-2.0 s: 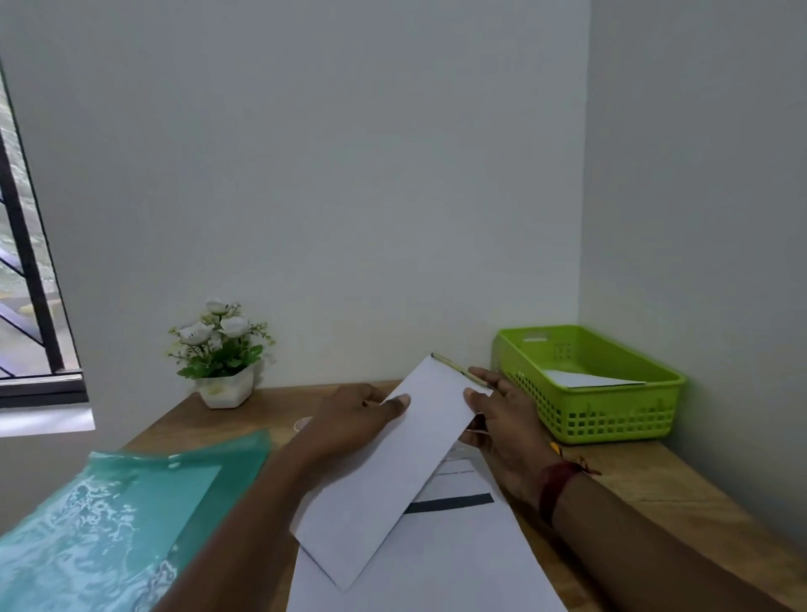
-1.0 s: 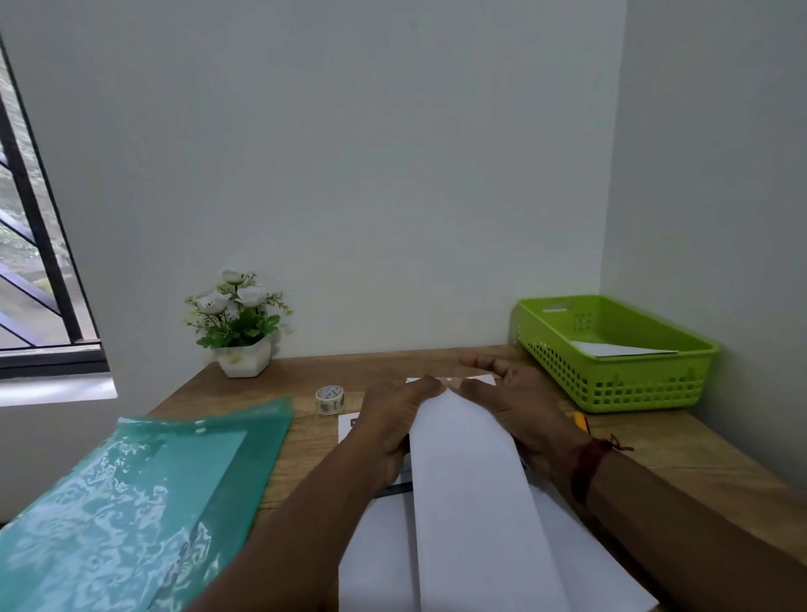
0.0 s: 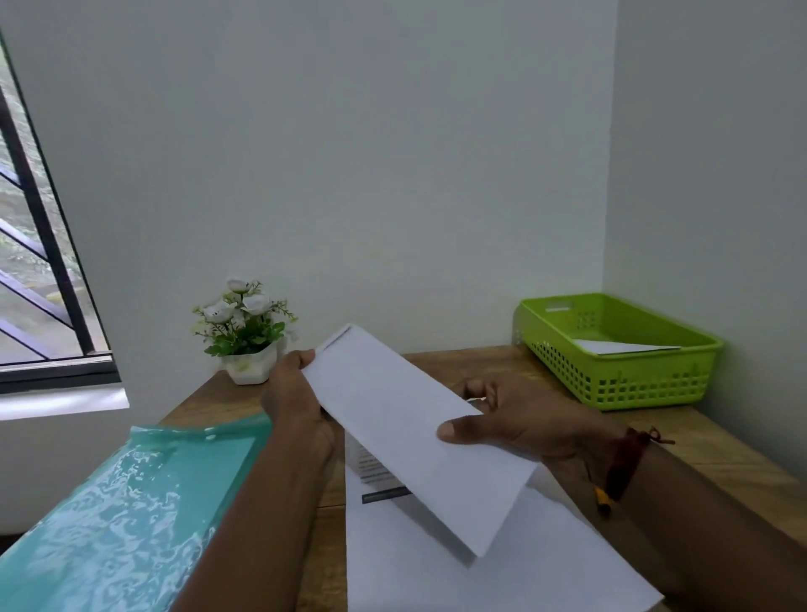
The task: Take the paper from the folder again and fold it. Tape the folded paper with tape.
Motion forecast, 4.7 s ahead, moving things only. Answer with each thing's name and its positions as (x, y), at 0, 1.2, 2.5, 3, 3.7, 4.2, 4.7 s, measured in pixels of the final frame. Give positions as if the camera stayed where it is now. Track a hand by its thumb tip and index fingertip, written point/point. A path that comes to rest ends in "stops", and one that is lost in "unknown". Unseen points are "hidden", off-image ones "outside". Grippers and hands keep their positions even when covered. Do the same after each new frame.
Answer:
white envelope: (416, 432) (409, 432) (425, 440) (429, 443) (438, 450) stops
patterned tape roll: (334, 403) (334, 403) (334, 403) (334, 403) (343, 394) (348, 389) (438, 373)
left hand: (320, 359)/(314, 362) (324, 434)/(324, 435) (425, 453)/(421, 413) (428, 453)/(411, 416) (347, 388)/(352, 365) (336, 400)/(339, 393) (433, 379)/(442, 377)
right hand: (441, 432)/(441, 415) (472, 433)/(451, 397) (434, 457)/(432, 415) (445, 453)/(446, 414) (460, 409)/(462, 403) (468, 398)/(480, 418) (450, 386)/(456, 347)

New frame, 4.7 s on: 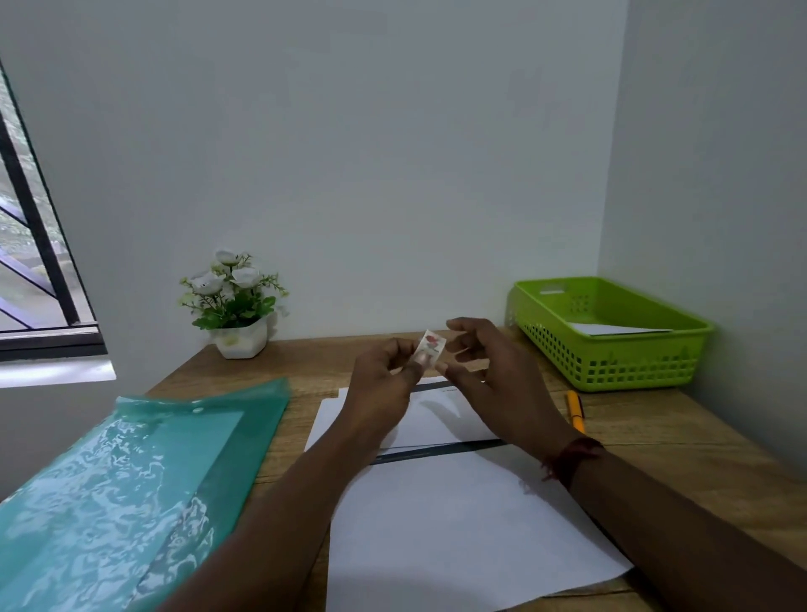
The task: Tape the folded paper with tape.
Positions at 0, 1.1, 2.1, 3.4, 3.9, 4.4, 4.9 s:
left hand: (423, 355)/(433, 354) (435, 359)/(441, 348) (439, 355)/(444, 349) (442, 355)/(444, 354) (446, 359)/(448, 361) (449, 354)/(445, 370) (441, 347)/(437, 372)
right hand: (440, 363)/(448, 324) (450, 353)/(446, 348) (445, 352)/(453, 356) (446, 352)/(454, 353) (446, 348)/(444, 339) (452, 344)/(452, 348) (452, 342)/(450, 346)

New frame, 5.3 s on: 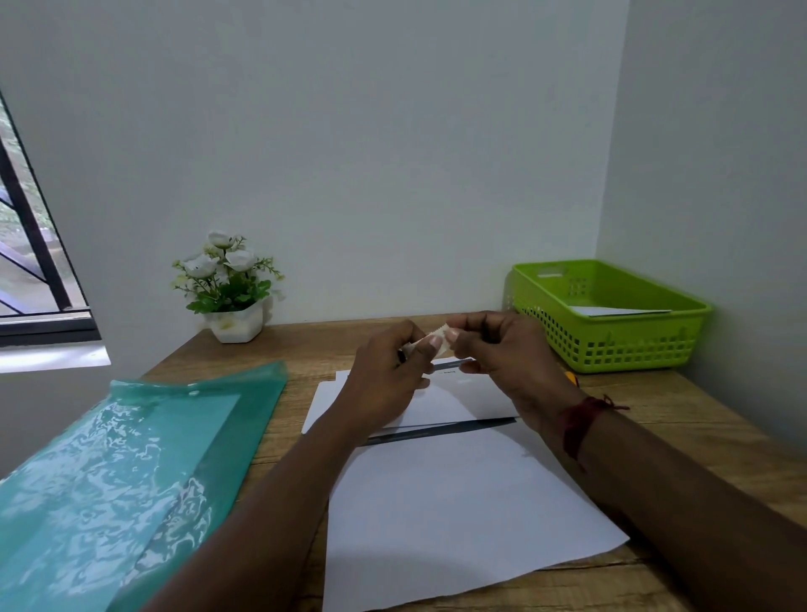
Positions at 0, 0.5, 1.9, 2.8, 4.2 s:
patterned tape roll: (414, 350) (417, 350) (322, 329) hidden (318, 362)
small piece of tape: (440, 336) (434, 341) (467, 324) (501, 353) (501, 379)
left hand: (436, 335)/(430, 355) (411, 334)/(429, 353) (309, 336)/(314, 324) (314, 363)/(320, 364) (499, 383)/(498, 366)
right hand: (447, 330)/(445, 327) (446, 331)/(444, 336) (477, 316)/(476, 319) (505, 341)/(503, 341) (516, 363)/(498, 366)

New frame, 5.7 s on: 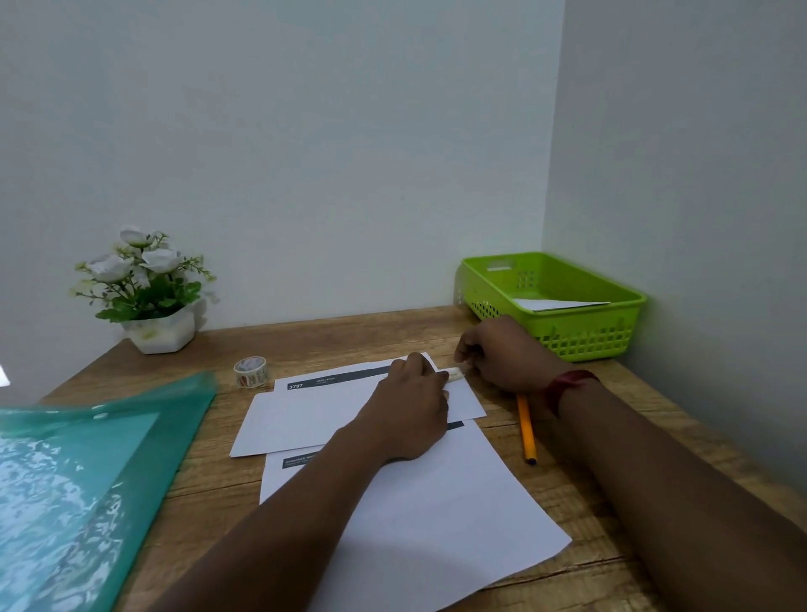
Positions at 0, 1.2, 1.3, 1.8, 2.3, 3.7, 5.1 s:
white envelope: (351, 409) (351, 409) (351, 409) (351, 409) (376, 404) (346, 409) (425, 286)
small piece of tape: (453, 375) (454, 382) (454, 382) (454, 381) hidden hidden (403, 209)
left hand: (443, 388)/(438, 379) (444, 384)/(450, 381) (445, 383)/(450, 384) (446, 392)/(435, 395) (363, 372)/(353, 359) (340, 355)/(300, 378) (401, 337)/(401, 310)
right hand: (479, 354)/(459, 360) (481, 375)/(454, 379) (481, 378)/(457, 383) (483, 366)/(459, 374) (437, 369)/(420, 357) (386, 401)/(379, 385) (469, 309)/(461, 329)

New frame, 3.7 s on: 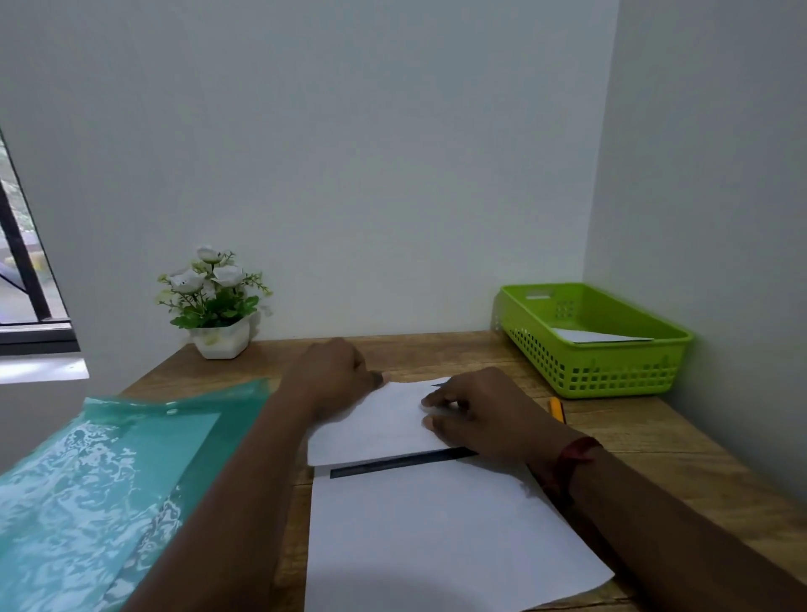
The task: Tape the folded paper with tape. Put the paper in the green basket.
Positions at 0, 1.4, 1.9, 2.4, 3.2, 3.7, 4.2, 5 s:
white envelope: (397, 421) (461, 316) (480, 310) (565, 312) (593, 325) (593, 322) (580, 329) (597, 332)
small piece of tape: hidden (452, 239) (462, 253) hidden hidden hidden hidden hidden
left hand: (385, 371)/(349, 390) (444, 358)/(445, 333) (477, 350)/(471, 315) (569, 315)/(553, 299) (596, 320)/(570, 324) (597, 311)/(575, 303) (579, 321)/(556, 313) (520, 329)/(513, 314)
right hand: (427, 418)/(420, 403) (510, 335)/(501, 355) (532, 301)/(527, 313) (637, 291)/(638, 279) (667, 302)/(672, 299) (675, 308)/(677, 296) (663, 321)/(668, 305) (566, 303)/(571, 290)

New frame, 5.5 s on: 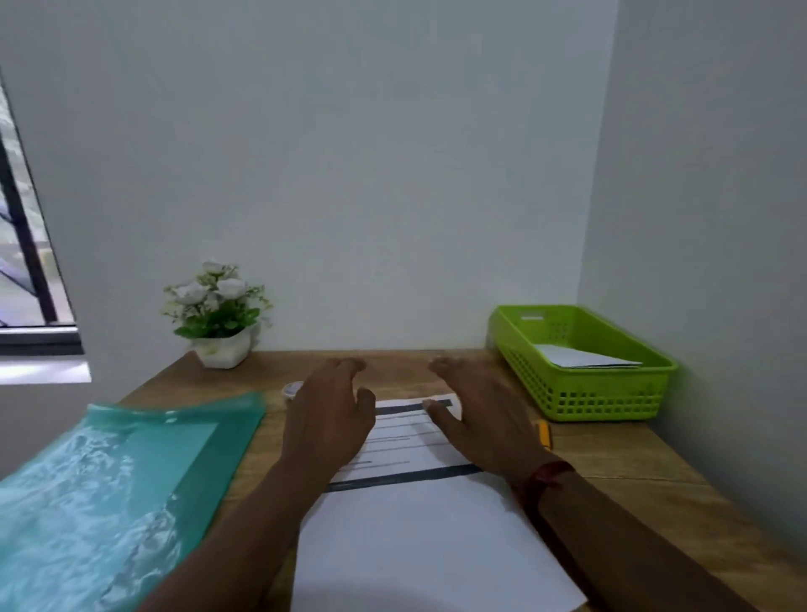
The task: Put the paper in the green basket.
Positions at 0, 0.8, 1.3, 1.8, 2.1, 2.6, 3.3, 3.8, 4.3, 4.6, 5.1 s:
printed white paper sheet: (410, 498) (415, 504) (419, 508) (417, 504) (416, 505) (408, 480) (414, 480) (413, 486) (419, 476) stops
left hand: (363, 388)/(364, 360) (397, 448)/(366, 383) (398, 451)/(369, 389) (397, 447)/(377, 377) (372, 427)/(372, 378) (358, 398)/(366, 396) (380, 434)/(379, 416) (385, 438)/(382, 407) (366, 427)/(355, 430) (366, 429)/(356, 399) (366, 429)/(358, 410)
right hand: (429, 399)/(432, 364) (412, 453)/(421, 379) (413, 454)/(415, 386) (413, 441)/(418, 378) (434, 411)/(425, 368) (436, 399)/(423, 387) (415, 436)/(424, 431) (395, 446)/(393, 414) (436, 425)/(431, 416) (432, 431)/(431, 397) (434, 430)/(429, 389)

